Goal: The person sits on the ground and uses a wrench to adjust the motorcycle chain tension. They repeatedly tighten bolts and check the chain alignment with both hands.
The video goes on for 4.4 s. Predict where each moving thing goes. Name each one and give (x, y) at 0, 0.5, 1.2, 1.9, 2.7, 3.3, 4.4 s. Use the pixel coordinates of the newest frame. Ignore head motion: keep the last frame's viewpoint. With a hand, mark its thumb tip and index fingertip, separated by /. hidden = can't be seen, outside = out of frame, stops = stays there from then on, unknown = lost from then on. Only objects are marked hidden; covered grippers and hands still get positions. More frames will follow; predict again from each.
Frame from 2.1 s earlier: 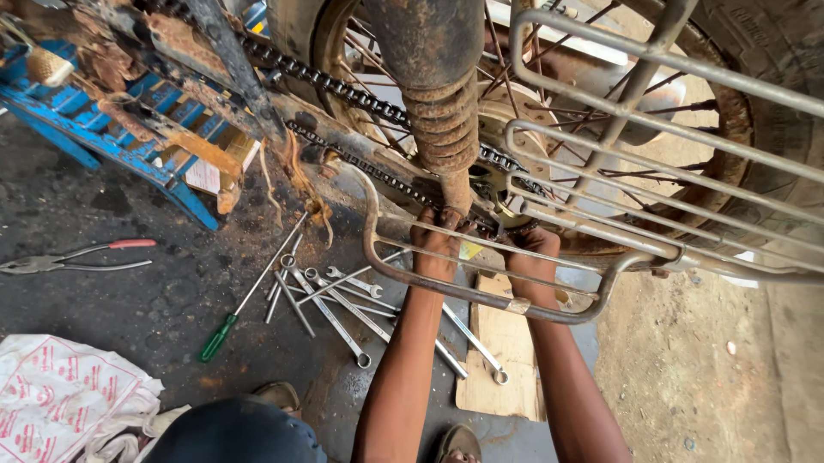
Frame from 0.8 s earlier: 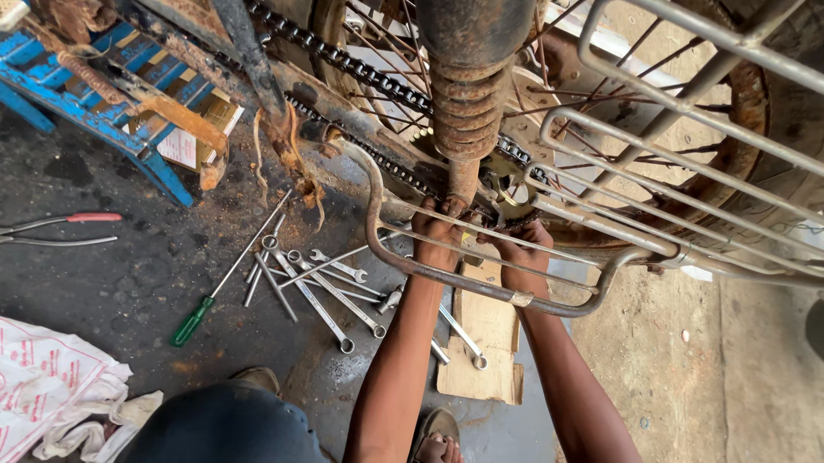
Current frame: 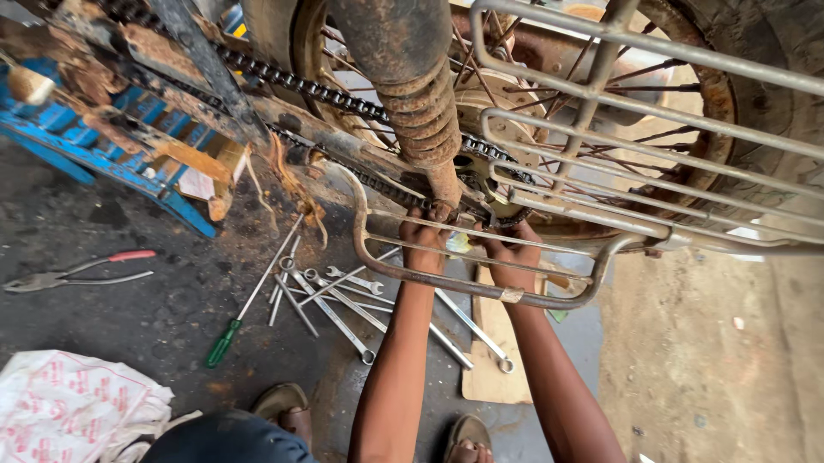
black motorcycle drive chain: (360, 107) (252, 88) (266, 90) (395, 121) (436, 143) (263, 95) (275, 86)
left hand: (445, 203)/(434, 203) (426, 218)/(412, 211) (430, 222)/(420, 206) (455, 212)/(448, 204) (473, 221)/(494, 223) (412, 204)/(418, 230) (405, 334)/(402, 330)
right hand: (480, 229)/(488, 224) (438, 232)/(447, 217) (475, 208)/(470, 210) (520, 269)/(518, 249) (543, 265)/(542, 249) (438, 223)/(445, 235) (460, 216)/(468, 211)

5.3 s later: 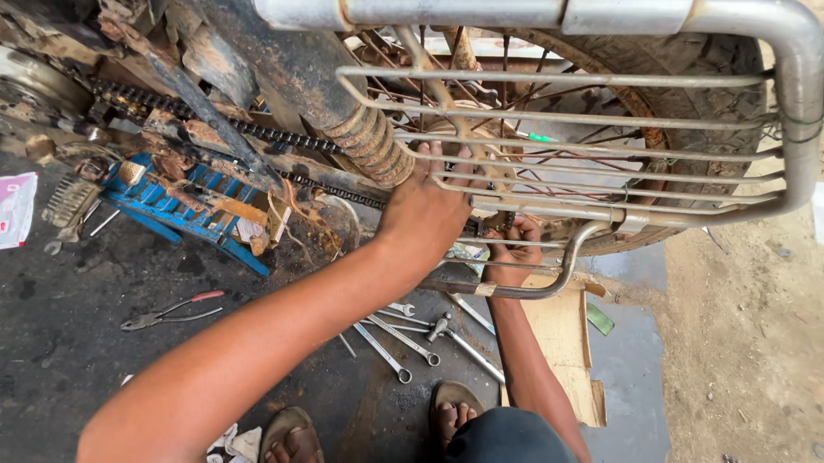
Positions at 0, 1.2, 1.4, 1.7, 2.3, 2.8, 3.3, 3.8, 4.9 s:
black motorcycle drive chain: (304, 141) (303, 142) (300, 141) (302, 141) (305, 141) (304, 140) (301, 140) (293, 140) (332, 139)
left hand: (454, 207)/(476, 165) (465, 209)/(510, 182) (450, 212)/(493, 185) (428, 213)/(480, 177) (440, 207)/(479, 174) (439, 212)/(470, 183) (447, 212)/(464, 188) (454, 210)/(475, 171) (440, 211)/(438, 197)
right hand: (491, 231)/(514, 219) (508, 220)/(542, 205) (507, 219)/(545, 204) (511, 213)/(547, 200) (515, 196)/(536, 186) (500, 215)/(512, 197) (509, 211)/(498, 207) (507, 205)/(507, 194) (511, 177)/(508, 162)

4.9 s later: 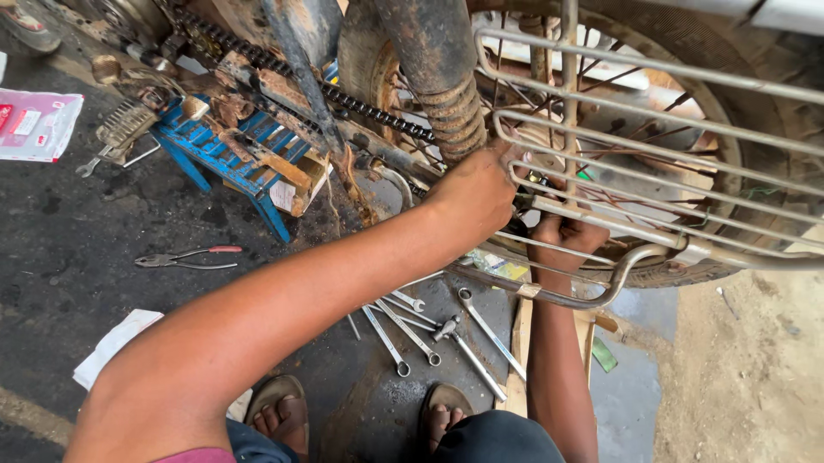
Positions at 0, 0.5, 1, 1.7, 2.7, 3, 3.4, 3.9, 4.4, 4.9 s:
black motorcycle drive chain: (393, 121) (394, 120) (397, 122) (394, 118) (369, 113) (369, 113) (371, 114) (368, 114) (367, 115) (362, 109)
small metal-handled hammer: (470, 358) (470, 358) (470, 358) (470, 358) (470, 358) (470, 358) (470, 358) (471, 354) (515, 302) (549, 295)
left hand: (482, 213)/(481, 199) (496, 205)/(504, 181) (481, 211)/(493, 181) (497, 204)/(511, 174) (480, 150)/(484, 139) (485, 157)/(491, 147) (489, 160)/(496, 148) (485, 164)/(493, 153) (480, 161)/(488, 150) (481, 158)/(490, 146)
right hand: (558, 195)/(559, 179) (549, 194)/(556, 176) (551, 198)/(566, 181) (539, 190)/(538, 157) (544, 188)/(565, 165) (575, 193)/(587, 177) (527, 304)/(526, 298) (469, 362)/(477, 357) (518, 312)/(501, 314) (554, 301)/(521, 308)

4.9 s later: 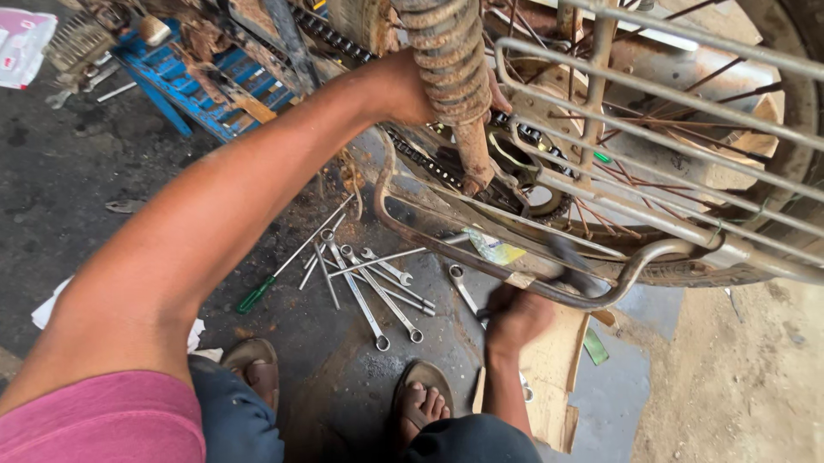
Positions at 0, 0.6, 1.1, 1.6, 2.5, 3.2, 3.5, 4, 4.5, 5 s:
small metal-handled hammer: (543, 283) (474, 278) (588, 321) (473, 276) (435, 290) (436, 310) stops
left hand: (485, 120)/(496, 106) (485, 121)/(496, 109) (482, 121)/(491, 110) (483, 122)/(496, 110) (484, 117)/(497, 109) (488, 131)/(500, 119) (489, 121)/(503, 108) (499, 105)/(515, 95) (510, 113)/(529, 104) (499, 103)/(521, 95)
right hand: (548, 288)/(513, 292) (480, 292)/(465, 290) (577, 323)/(536, 308) (468, 281)/(455, 280) (428, 285)/(434, 293) (598, 194)/(609, 183) (612, 207)/(626, 195) (588, 191)/(600, 179) (559, 188)/(580, 170) (555, 184)/(574, 168)

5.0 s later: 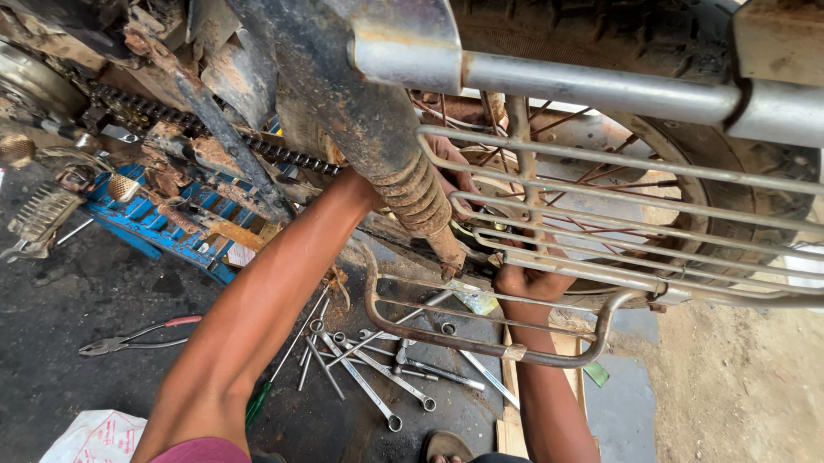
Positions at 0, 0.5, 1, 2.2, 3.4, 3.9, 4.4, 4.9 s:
black motorcycle drive chain: (309, 162) (308, 163) (308, 166) (302, 169) (389, 254) (359, 225) (330, 196) (301, 169)
left hand: (451, 190)/(467, 178) (455, 214)/(477, 204) (457, 203)/(471, 194) (466, 212)/(484, 205) (469, 226)/(477, 220) unknown
right hand: (516, 241)/(528, 224) (507, 238)/(513, 228) (511, 245)/(518, 225) (544, 280)/(555, 260) (556, 442)/(546, 425) outside (531, 422)/(526, 411) (524, 417)/(513, 408)

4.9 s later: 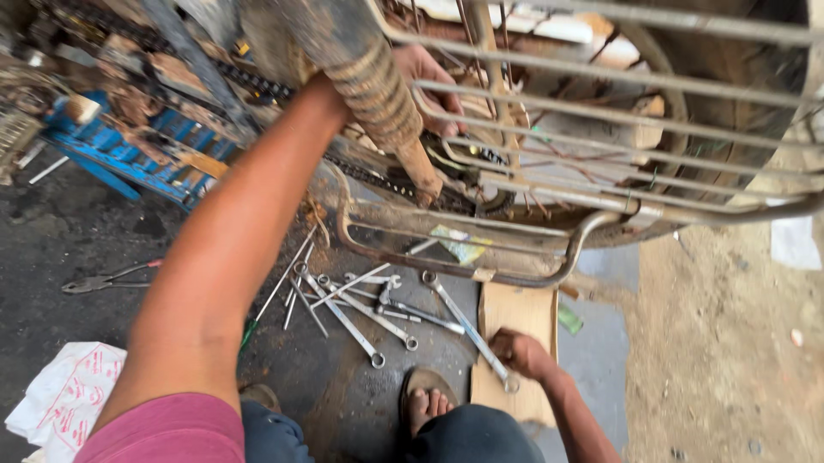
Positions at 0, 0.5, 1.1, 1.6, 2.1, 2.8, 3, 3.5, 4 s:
right hand: (503, 358)/(493, 349) (524, 320)/(520, 315) (548, 160)/(553, 153) (511, 148)/(509, 127) (504, 138)/(504, 112) (495, 140)/(495, 121) (495, 139)/(495, 122) (494, 135)/(493, 123) (507, 126)/(505, 119)

